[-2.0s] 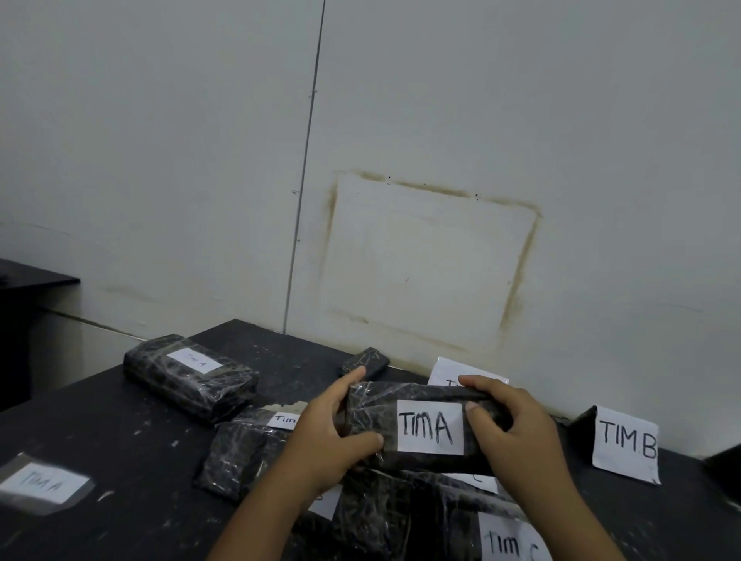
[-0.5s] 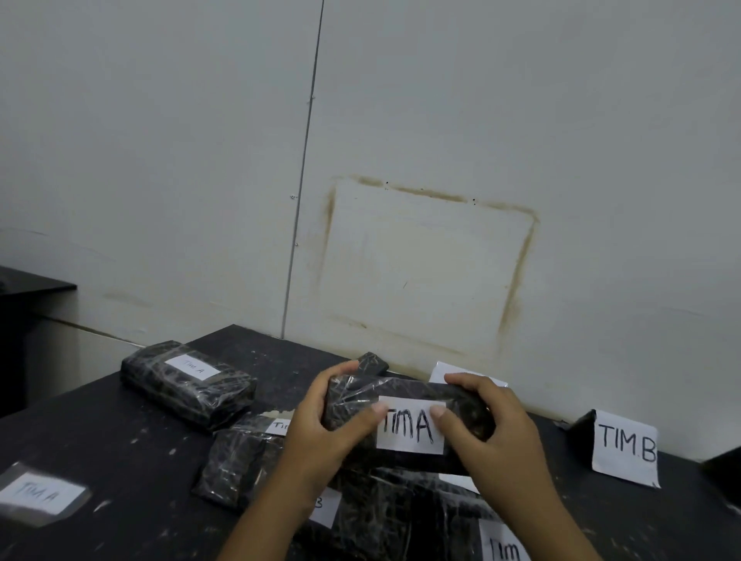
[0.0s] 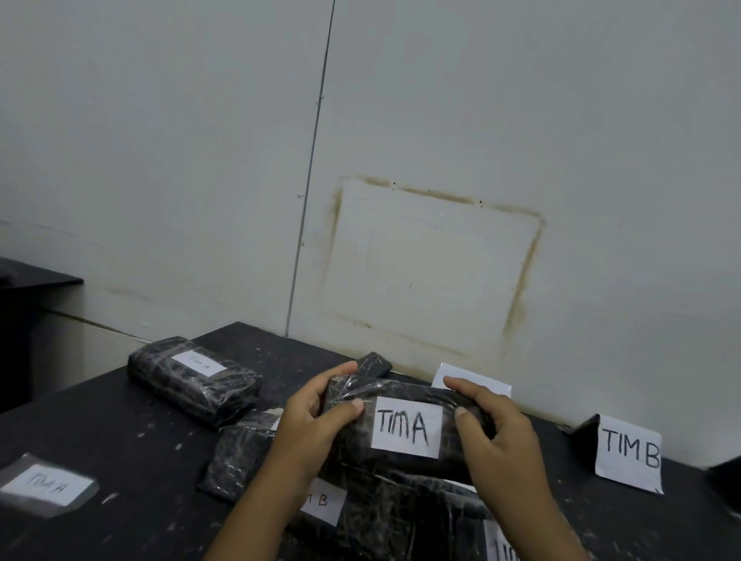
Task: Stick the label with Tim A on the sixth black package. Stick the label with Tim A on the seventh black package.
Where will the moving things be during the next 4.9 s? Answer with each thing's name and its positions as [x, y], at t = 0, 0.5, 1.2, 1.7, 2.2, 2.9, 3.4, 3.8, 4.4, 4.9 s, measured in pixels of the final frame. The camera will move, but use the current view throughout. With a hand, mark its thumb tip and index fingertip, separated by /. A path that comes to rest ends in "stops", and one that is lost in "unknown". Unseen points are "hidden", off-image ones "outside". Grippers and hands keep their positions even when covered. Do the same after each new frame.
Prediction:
flat black package with bold TIM A label: [405, 426] [404, 424] [246, 405] [141, 416] [133, 428] stops
taped white TIM A label: [47, 485] [47, 485] [47, 485] [47, 485] [47, 485] [47, 485] [46, 487] [51, 487] [100, 416] [315, 420]
left hand: [357, 404]/[361, 365] [346, 434]/[357, 361] [181, 405]/[182, 370] [92, 420]/[87, 380] [59, 444]/[88, 436] [67, 451]/[93, 438] [54, 457]/[90, 448] [70, 455]/[78, 455] [94, 383]/[101, 388] [310, 381]/[324, 364]
right hand: [456, 406]/[439, 380] [455, 452]/[439, 380] [279, 445]/[320, 376] [130, 485]/[200, 392] [128, 499]/[128, 459] [160, 521]/[147, 502] [166, 553]/[146, 535] [166, 554]/[145, 540] [163, 524]/[168, 493] [333, 423]/[343, 385]

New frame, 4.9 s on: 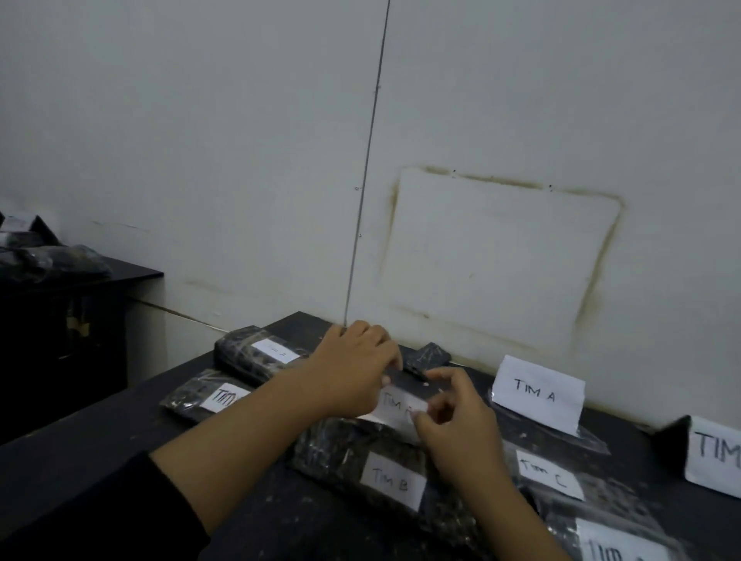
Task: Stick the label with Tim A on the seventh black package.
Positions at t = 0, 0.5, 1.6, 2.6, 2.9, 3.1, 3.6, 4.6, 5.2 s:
small black package: [427, 360] [440, 356] [474, 380] [499, 426] [501, 423] [497, 414] [499, 414] [497, 413] [522, 409]
taped white TIM A label: [397, 408] [525, 363] [545, 379] [537, 431] [536, 429] [531, 418] [532, 418] [530, 417] [556, 417]
left hand: [389, 371]/[400, 355] [438, 367]/[437, 346] [439, 323]/[459, 337] [480, 422]/[481, 388] [482, 417]/[483, 385] [477, 411]/[480, 380] [477, 408]/[478, 377] [478, 410]/[477, 378] [514, 413]/[495, 347]
right hand: [413, 412]/[422, 376] [530, 380]/[535, 363] [546, 391]/[562, 358] [535, 424]/[544, 386] [529, 418]/[556, 365] [536, 404]/[540, 387] [551, 403]/[572, 444] [534, 422]/[528, 419] [558, 424]/[547, 402]

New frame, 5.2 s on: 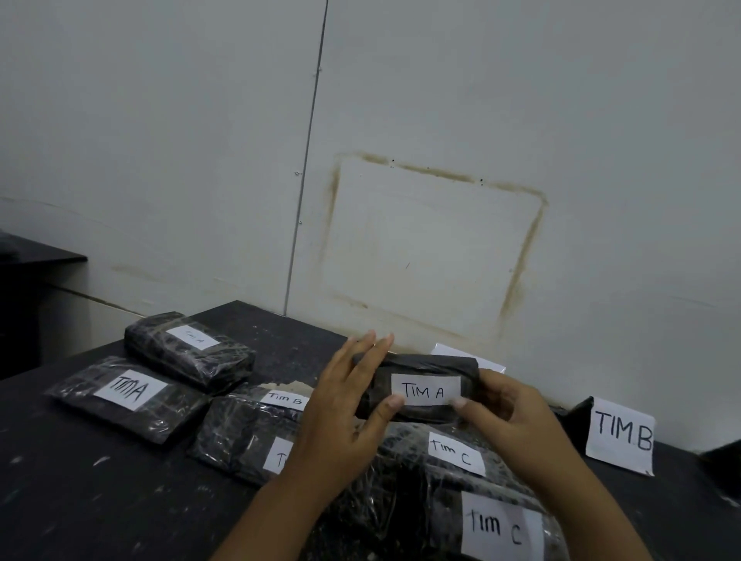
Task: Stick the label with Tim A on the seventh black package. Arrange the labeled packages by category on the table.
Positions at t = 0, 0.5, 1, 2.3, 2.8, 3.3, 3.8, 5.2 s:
small black package: [417, 389] [413, 394] [412, 389] [402, 399] [401, 409] [407, 406] [362, 401] [55, 457]
taped white TIM A label: [425, 390] [421, 392] [423, 387] [408, 398] [405, 408] [413, 404] [363, 397] [55, 450]
left hand: [404, 391]/[392, 326] [383, 388]/[376, 324] [419, 406]/[373, 332] [387, 394]/[379, 349] [379, 382]/[378, 351] [365, 388]/[380, 352] [321, 403]/[325, 335] [247, 414]/[254, 364]
right hand: [451, 402]/[440, 380] [452, 410]/[435, 390] [424, 402]/[433, 385] [438, 407]/[426, 408] [417, 387]/[431, 413] [446, 379]/[459, 422] [375, 395]/[399, 423] [296, 469]/[304, 425]

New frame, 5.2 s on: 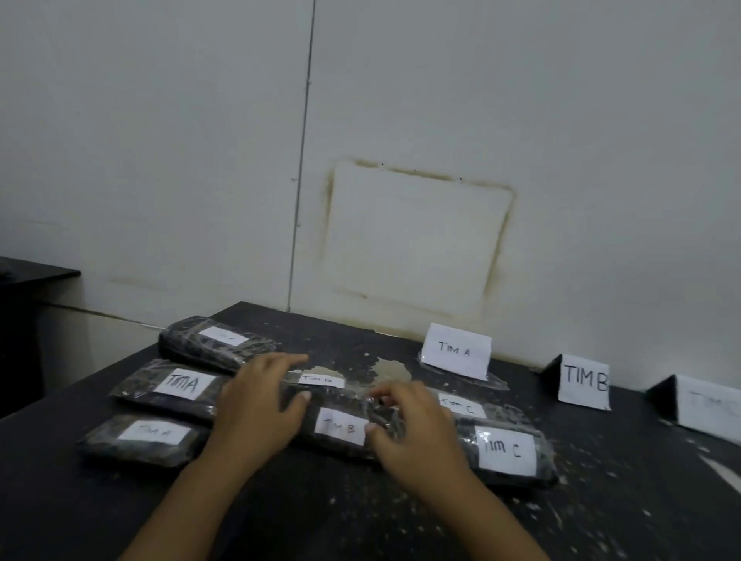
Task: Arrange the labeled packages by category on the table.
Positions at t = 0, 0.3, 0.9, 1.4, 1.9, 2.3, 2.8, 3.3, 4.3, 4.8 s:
wide black package labeled TIM B: [336, 428] [336, 428] [336, 428] [336, 428] [336, 428] [336, 428] [336, 428] [336, 428] [336, 428] [361, 432]
slim black package labeled TIM B: [322, 382] [322, 382] [322, 382] [322, 382] hidden hidden hidden hidden [326, 383] [354, 389]
rounded black package labeled TIM C: [498, 453] [499, 452] [532, 447] [672, 491] outside outside outside outside stops
long plastic-wrapped package labeled TIM C: [461, 408] [465, 407] [515, 418] [613, 438] [738, 467] outside outside outside stops
left hand: [307, 388]/[305, 349] [413, 385]/[417, 367] [453, 392]/[453, 396] [579, 430]/[569, 417] [703, 450]/[680, 444] outside/[732, 472] [736, 463]/[719, 450] [699, 457]/[676, 426] [314, 365]/[313, 356] [330, 387]/[315, 381]
right hand: [359, 420]/[360, 389] [477, 495]/[480, 409] [555, 500]/[558, 429] [717, 530]/[696, 459] outside outside outside outside [387, 448]/[381, 397] [422, 456]/[406, 417]

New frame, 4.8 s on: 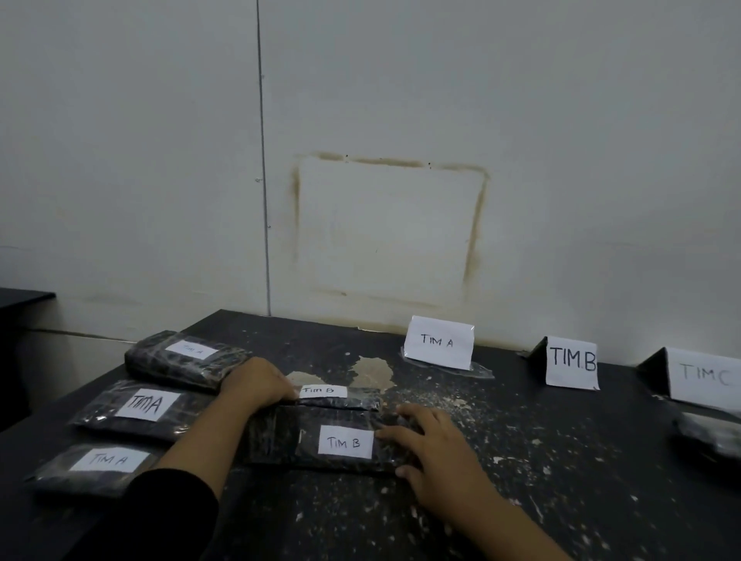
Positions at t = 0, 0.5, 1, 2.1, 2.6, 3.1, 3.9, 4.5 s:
flat black package with bold TIM A label: [142, 409] [142, 409] [142, 409] [142, 409] [142, 409] [181, 407] [309, 421] [432, 418]
small black package: [98, 468] [98, 468] [98, 468] [98, 468] [98, 468] [118, 467] [316, 470] [445, 463]
taped white TIM A label: [110, 460] [110, 460] [110, 460] [110, 460] [110, 460] [119, 458] [323, 463] [449, 457]
wide black package labeled TIM B: [330, 440] [500, 447] [584, 451] [617, 449] stops
slim black package labeled TIM B: [323, 394] [476, 407] [571, 411] [585, 409] stops
left hand: [299, 395]/[285, 390] [455, 407]/[432, 398] [550, 411]/[523, 402] [438, 382]/[433, 373] [248, 379]/[252, 366] [117, 396]/[120, 404] [282, 424]/[265, 408] [416, 412]/[396, 392]
right hand: [392, 460]/[373, 421] [577, 488]/[549, 441] [695, 517]/[654, 462] [530, 455]/[512, 432] [276, 462]/[271, 438] [103, 526]/[115, 455] [326, 501]/[325, 466] [470, 490]/[451, 461]

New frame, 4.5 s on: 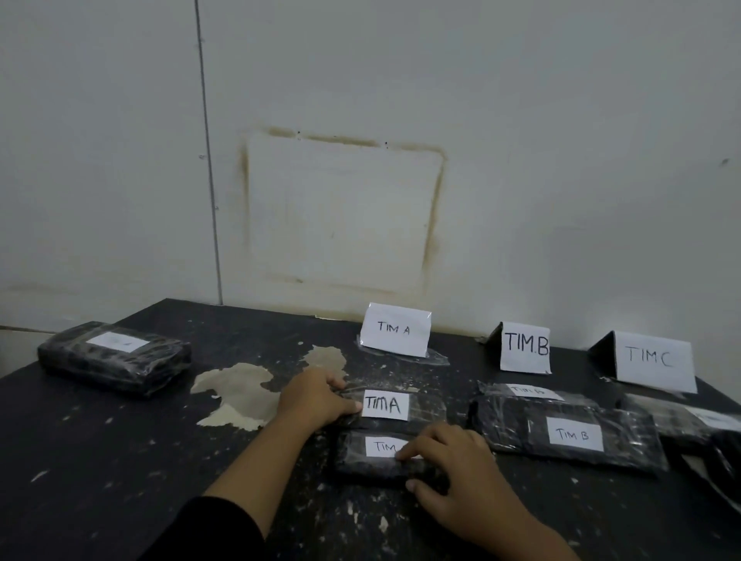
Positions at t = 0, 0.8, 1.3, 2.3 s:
thick black package labeled TIM A: [115, 356] [115, 356] [127, 355] [263, 354]
left hand: [362, 402]/[345, 382] [298, 371]/[291, 358] [106, 342]/[106, 329] [187, 319]/[188, 348]
right hand: [407, 483]/[392, 452] [404, 442]/[396, 434] [208, 425]/[203, 402] [285, 342]/[297, 347]

